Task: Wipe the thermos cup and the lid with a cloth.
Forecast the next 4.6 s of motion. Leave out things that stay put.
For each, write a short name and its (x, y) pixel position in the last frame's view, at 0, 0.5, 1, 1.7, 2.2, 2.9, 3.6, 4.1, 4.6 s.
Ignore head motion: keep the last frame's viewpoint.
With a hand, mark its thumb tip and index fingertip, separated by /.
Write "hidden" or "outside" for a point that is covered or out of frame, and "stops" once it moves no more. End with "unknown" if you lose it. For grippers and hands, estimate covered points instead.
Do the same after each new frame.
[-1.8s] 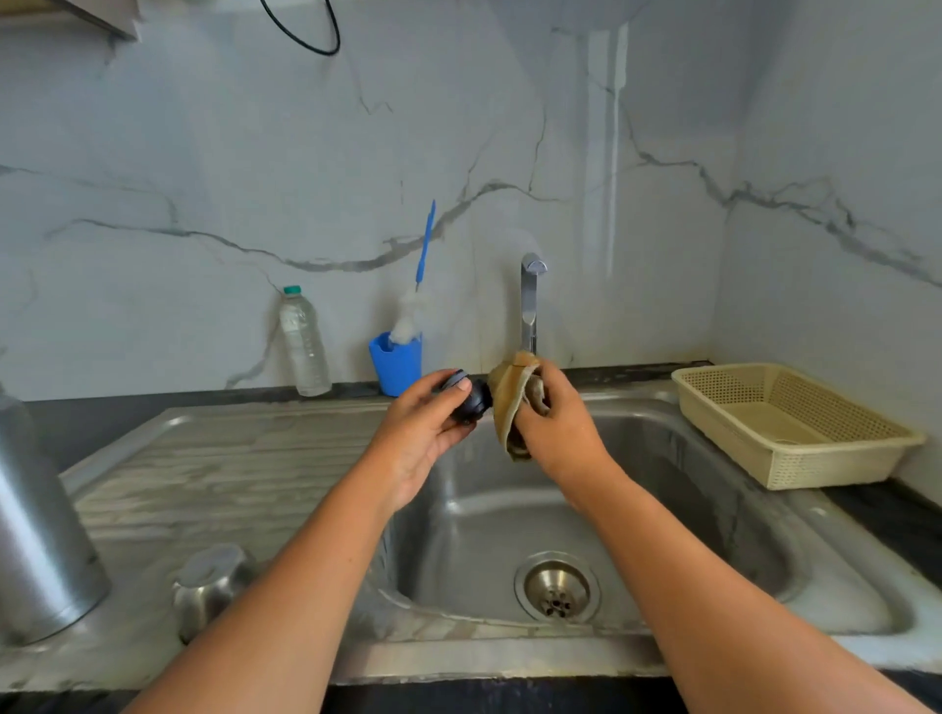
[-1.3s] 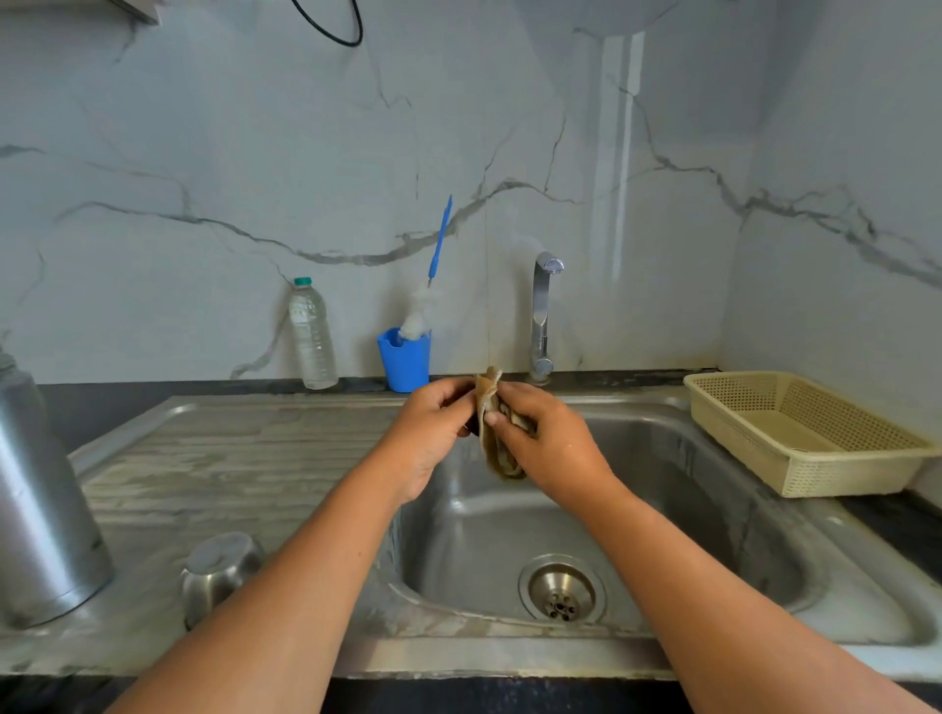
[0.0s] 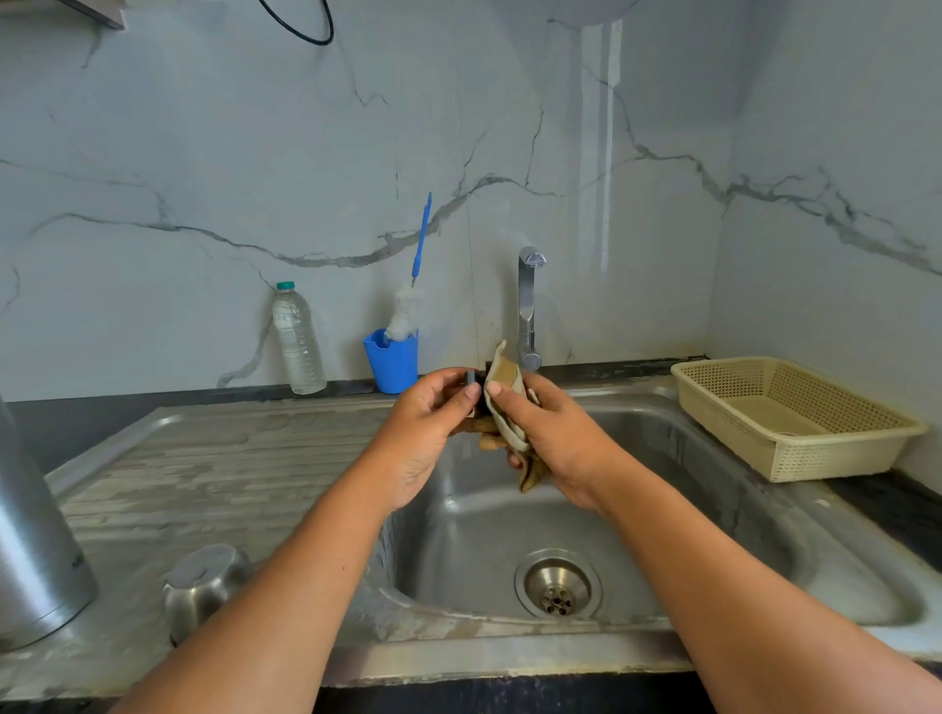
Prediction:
black thermos stopper lid: (478, 392) (482, 415) (492, 406) (486, 405) (488, 406) (500, 410) (509, 425) (508, 425) (464, 414)
tan cloth: (509, 415) (505, 396) (519, 432) (512, 415) (523, 424) (523, 412) (528, 455) (535, 459) (516, 416)
left hand: (477, 390)/(486, 377) (482, 385)/(506, 395) (486, 395)/(498, 396) (496, 419)/(502, 390) (488, 426)/(491, 394) (505, 427)/(515, 394) (520, 443)/(521, 399) (530, 460)/(511, 402) (496, 436)/(479, 400)
right hand: (488, 382)/(483, 386) (496, 375)/(492, 366) (516, 370)/(489, 418) (505, 375)/(489, 375) (509, 391)/(502, 412) (521, 379)/(500, 393) (515, 389)/(499, 416) (515, 402)/(503, 423) (543, 350)/(494, 374)

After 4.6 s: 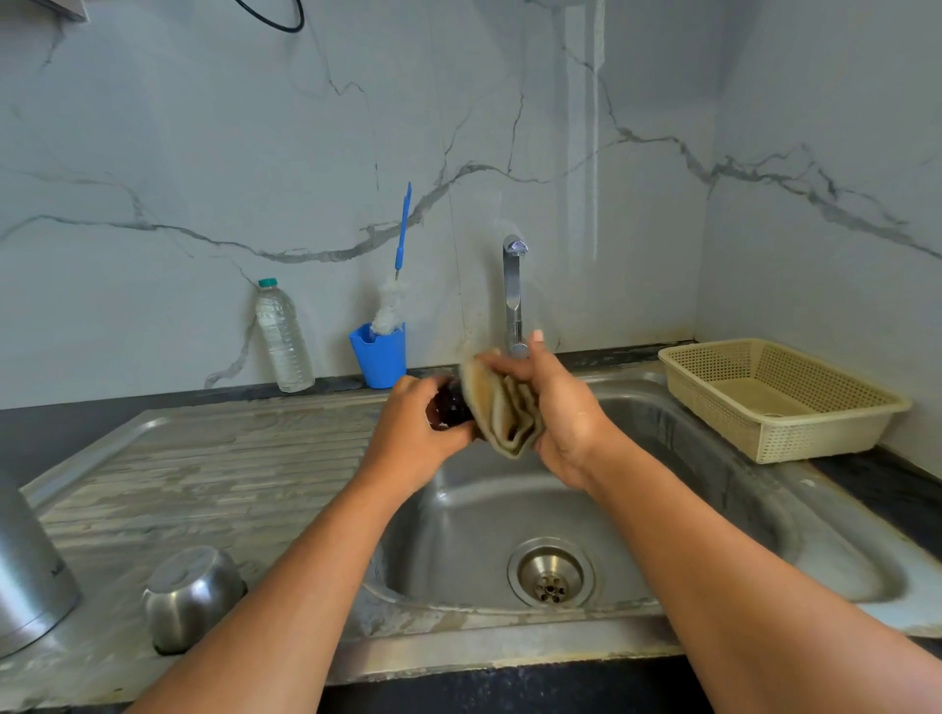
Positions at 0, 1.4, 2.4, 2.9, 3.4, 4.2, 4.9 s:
black thermos stopper lid: (449, 406) hidden (468, 389) hidden hidden (458, 387) (459, 386)
tan cloth: (500, 406) (452, 406) (497, 418) (453, 405) (477, 408) (489, 411) (501, 402)
left hand: (482, 427)/(464, 392) (431, 375)/(463, 395) (478, 376)/(479, 388) (431, 372)/(460, 406) (448, 363)/(458, 371) (464, 372)/(472, 363) (447, 366)/(460, 374)
right hand: (525, 339)/(477, 365) (453, 397)/(456, 370) (480, 381)/(459, 401) (457, 412)/(446, 358) (475, 381)/(467, 404) (481, 373)/(473, 380) (508, 368)/(489, 396)

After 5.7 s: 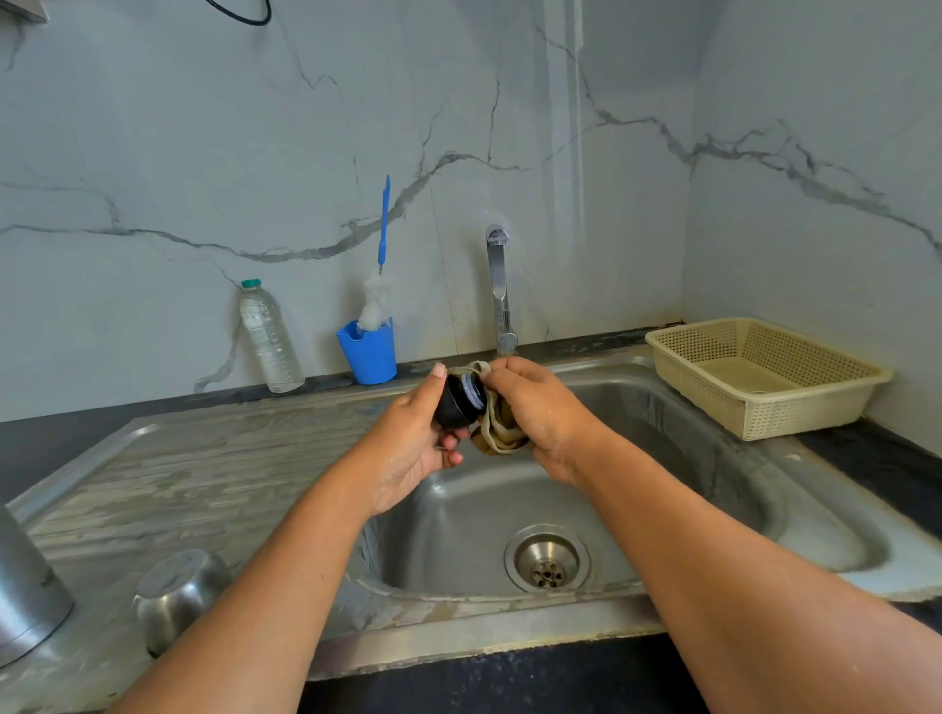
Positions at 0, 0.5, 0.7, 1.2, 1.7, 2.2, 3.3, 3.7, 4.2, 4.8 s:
black thermos stopper lid: (461, 399) (474, 424) (455, 420) (407, 388) (110, 489) (104, 579) (99, 587) stops
steel thermos cup: (180, 598) (180, 598) (180, 598) (180, 598) (180, 598) (180, 598) (216, 543) (367, 412) (458, 391) (448, 386)
tan cloth: (497, 412) (495, 396) (512, 386) (465, 409) (285, 503) (257, 518) (328, 487) (441, 394) (486, 382) (470, 379)
left hand: (445, 366)/(477, 400) (472, 394)/(472, 415) (473, 419)/(448, 403) (438, 413)/(424, 377) (132, 510)/(123, 467) (120, 593)/(114, 559) (233, 578)/(230, 506) (397, 417)/(367, 388) (451, 365)/(464, 355) (451, 367)/(477, 361)
right hand: (480, 371)/(472, 384) (497, 355)/(480, 364) (529, 352)/(505, 356) (451, 401)/(459, 399) (299, 497)/(265, 440) (274, 513)/(230, 482) (340, 484)/(324, 432) (460, 385)/(437, 374) (485, 367)/(472, 355) (458, 360)/(456, 351)

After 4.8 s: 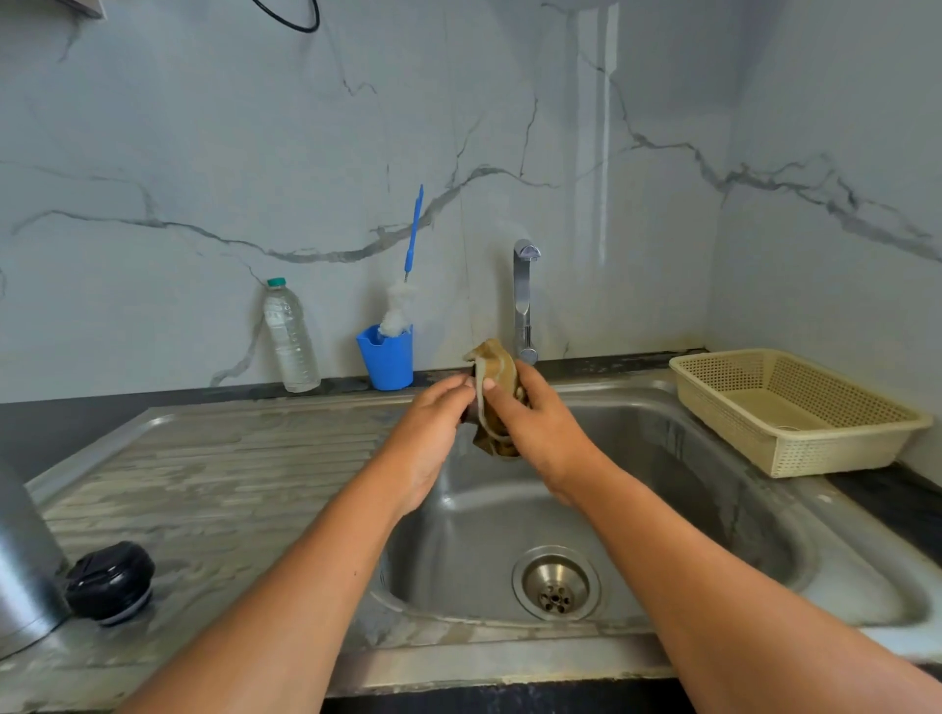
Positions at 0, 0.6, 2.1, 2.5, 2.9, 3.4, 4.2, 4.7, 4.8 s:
steel thermos cup: (473, 400) (499, 418) (509, 423) (514, 412) (492, 407) (512, 394) (478, 412) (453, 409) (453, 418)
tan cloth: (495, 395) (514, 395) (544, 450) (548, 425) (535, 443) (527, 413) (518, 425) (479, 450) (477, 464)
left hand: (476, 381)/(502, 377) (499, 395)/(522, 389) (502, 438)/(500, 464) (520, 435)/(508, 457) (494, 431)/(490, 451) (514, 431)/(519, 407) (507, 407)/(486, 383) (434, 372)/(463, 401) (434, 381)/(457, 416)
right hand: (484, 375)/(481, 365) (493, 378)/(493, 377) (534, 401)/(517, 432) (533, 381)/(508, 399) (517, 391)/(515, 421) (509, 398)/(501, 398) (535, 367)/(495, 401) (452, 417)/(435, 448) (453, 449)/(459, 475)

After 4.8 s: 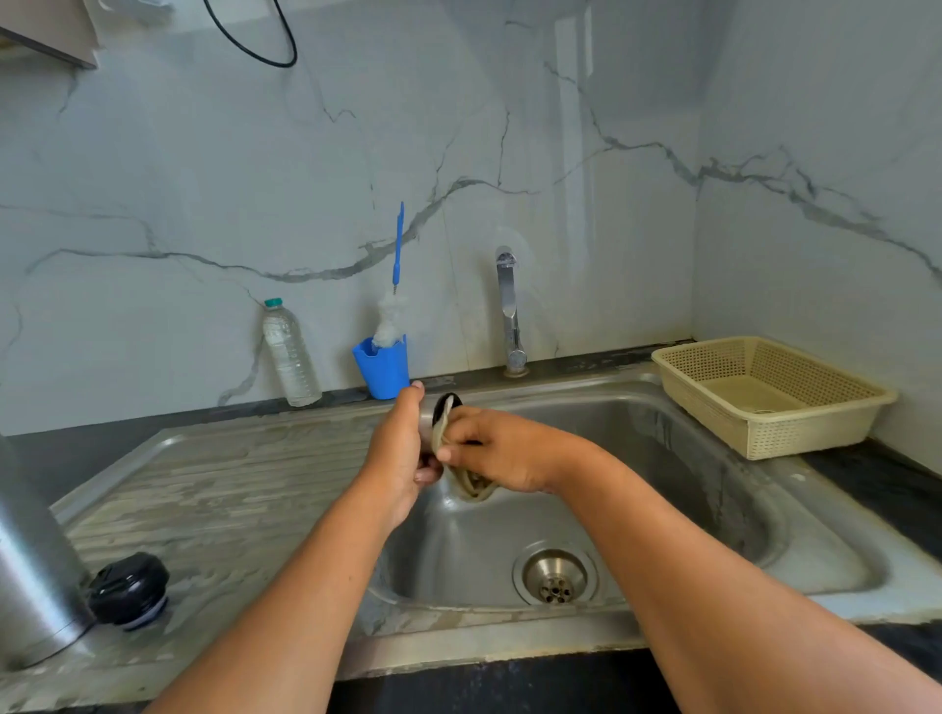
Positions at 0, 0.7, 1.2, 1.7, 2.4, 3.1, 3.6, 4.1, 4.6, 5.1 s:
steel thermos cup: (439, 421) (437, 437) (435, 418) (427, 424) (454, 420) (440, 432) (455, 430) (452, 431) (411, 402) (386, 387)
tan cloth: (462, 462) (456, 477) (454, 458) (441, 417) (494, 439) (473, 485) (489, 466) (488, 467) (486, 420) (470, 430)
left hand: (421, 387)/(444, 419) (425, 394)/(431, 423) (420, 384)/(437, 412) (423, 396)/(439, 436) (440, 386)/(443, 415) (427, 396)/(438, 431) (440, 393)/(449, 418) (443, 396)/(452, 440) (413, 369)/(417, 386) (406, 381)/(364, 358)
right hand: (439, 450)/(446, 474) (441, 449)/(422, 451) (453, 439)/(426, 443) (455, 436)/(441, 425) (470, 416)/(473, 429) (449, 438)/(447, 457) (466, 423)/(457, 446) (468, 434)/(460, 455) (478, 404)/(464, 408) (439, 390)/(445, 409)

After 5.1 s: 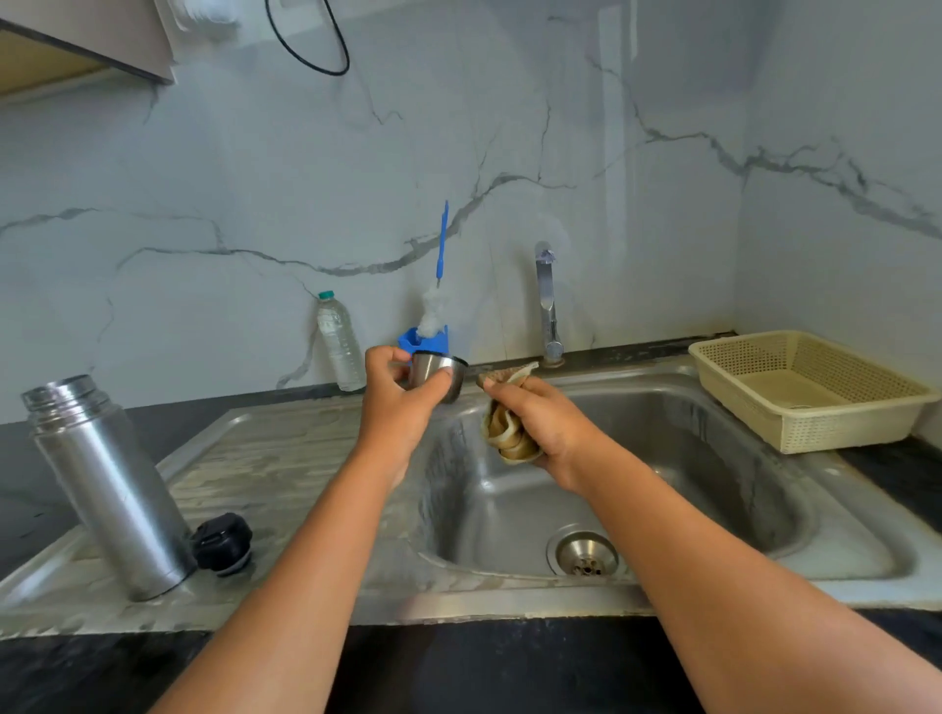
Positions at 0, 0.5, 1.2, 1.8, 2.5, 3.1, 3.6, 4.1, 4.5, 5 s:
black thermos stopper lid: (222, 543) (222, 543) (244, 543) (248, 449) (289, 468) (212, 509) (240, 536) (236, 540) stops
steel thermos cup: (436, 377) (311, 520) (299, 546) stops
tan cloth: (511, 417) (358, 475) (360, 482) (314, 492) (345, 503) (338, 459) (358, 456) (429, 446) (538, 400) (557, 391)
left hand: (454, 372)/(416, 350) (340, 530)/(302, 530) (236, 513)/(230, 478) (251, 465)/(225, 428) (286, 499)/(273, 461) (237, 510)/(219, 504) (257, 550)/(230, 536) (265, 515)/(232, 475) (566, 426)/(537, 389) (533, 371)/(533, 369)
right hand: (483, 380)/(488, 397) (333, 460)/(335, 465) (341, 463)/(336, 457) (306, 461)/(291, 475) (310, 447)/(321, 494) (343, 414)/(327, 443) (368, 414)/(347, 425) (446, 417)/(424, 418) (558, 405)/(538, 385) (575, 406)/(575, 381)

